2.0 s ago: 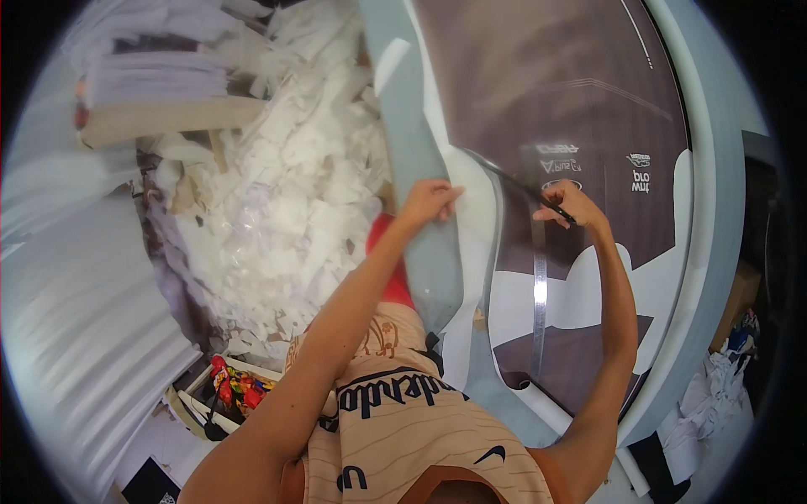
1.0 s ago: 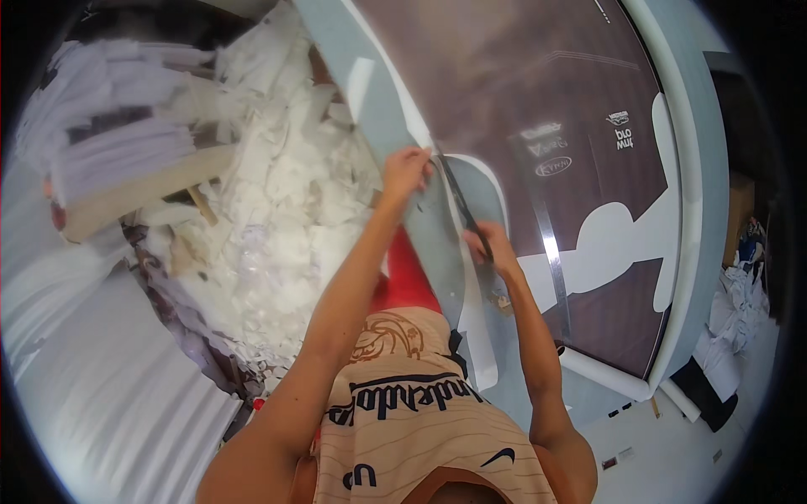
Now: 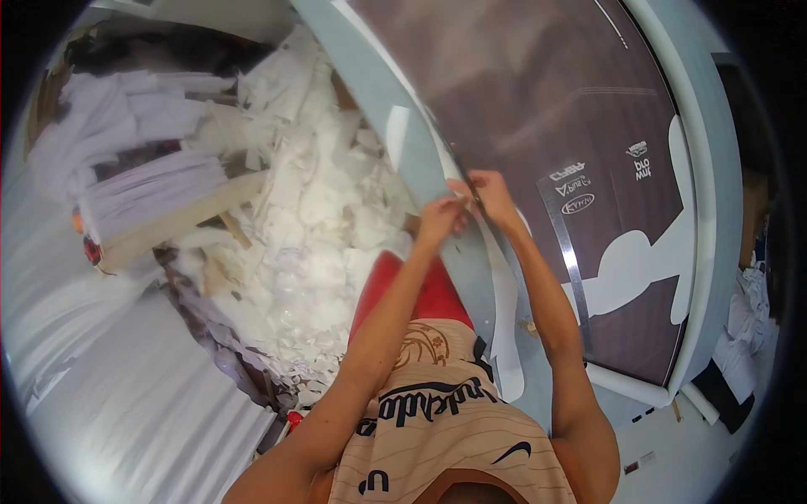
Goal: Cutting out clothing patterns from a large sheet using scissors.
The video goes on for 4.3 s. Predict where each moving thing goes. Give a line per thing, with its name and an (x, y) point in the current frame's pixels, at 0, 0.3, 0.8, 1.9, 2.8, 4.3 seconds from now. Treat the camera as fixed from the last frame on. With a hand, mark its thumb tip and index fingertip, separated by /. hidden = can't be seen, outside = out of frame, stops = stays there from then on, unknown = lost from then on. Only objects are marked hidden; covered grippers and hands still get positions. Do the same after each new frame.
large black scissors: (459, 166) (442, 137) (398, 70) (506, 289) (464, 408) (448, 428)
long metal ruler: (567, 255) (567, 255) (567, 255) (567, 255) (573, 293) (558, 387)
long white offcut strip: (499, 267) (500, 258) (492, 258) (484, 293) stops
left hand: (460, 202)/(467, 206) (466, 201)/(467, 208) (470, 200)/(473, 213) (418, 195)/(436, 174) (551, 243)/(559, 232) (560, 374)/(568, 366)
right hand: (450, 184)/(467, 198) (429, 146)/(448, 160) (386, 82)/(402, 95) (480, 291)/(466, 311) (455, 405)/(437, 403) (443, 425)/(428, 422)

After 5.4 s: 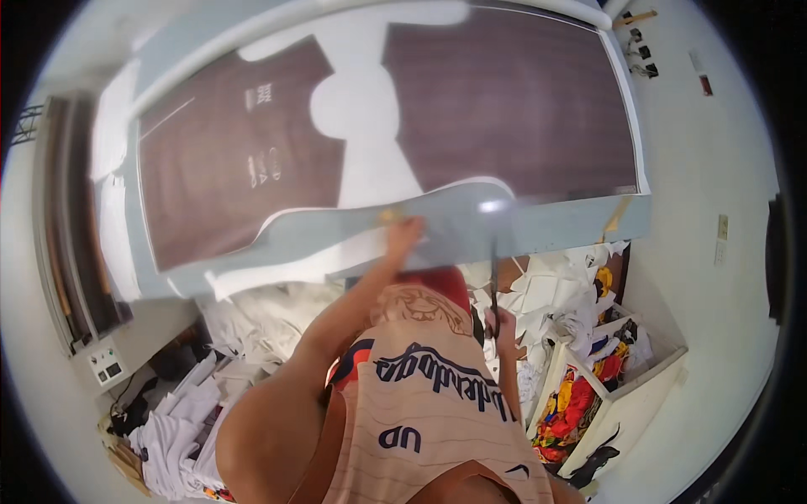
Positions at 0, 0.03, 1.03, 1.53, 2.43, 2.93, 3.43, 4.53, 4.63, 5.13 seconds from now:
large black scissors: (493, 292) (486, 288) (338, 240) (340, 230) (349, 162) (351, 118) (348, 90) (326, 55) (335, 62) (372, 105)
left hand: (430, 218)/(427, 218) (407, 215)/(407, 222) (335, 208)/(333, 216) (335, 208)/(332, 217) (334, 211)/(333, 220) (333, 216)/(334, 225) (331, 220)/(336, 225) (330, 218)/(331, 232) (327, 223)/(328, 235) (309, 36)/(305, 22)
right hand: (487, 309)/(489, 324) (480, 303)/(485, 318) (325, 260)/(329, 275) (327, 250)/(332, 262) (340, 177)/(353, 195) (343, 132)/(361, 146) (341, 102)/(362, 113) (319, 63)/(339, 73) (326, 72)/(343, 83) (368, 126)/(384, 138)

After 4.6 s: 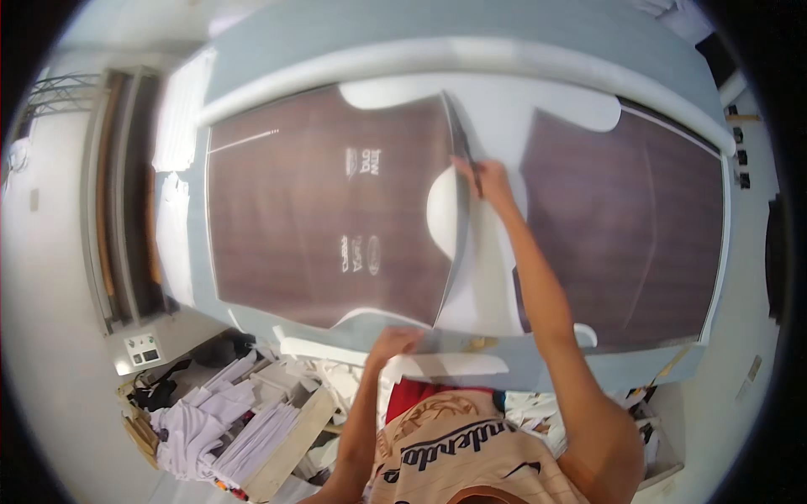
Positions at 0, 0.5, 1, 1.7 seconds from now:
large black scissors: (467, 151) (501, 232) (506, 122) (484, 83)
left hand: (418, 332)/(415, 343) (433, 92)/(431, 71) (453, 135)/(439, 131) (453, 140)/(450, 140)
right hand: (454, 164)/(471, 183) (491, 260)/(504, 279) (519, 134)/(538, 149) (507, 90)/(524, 83)

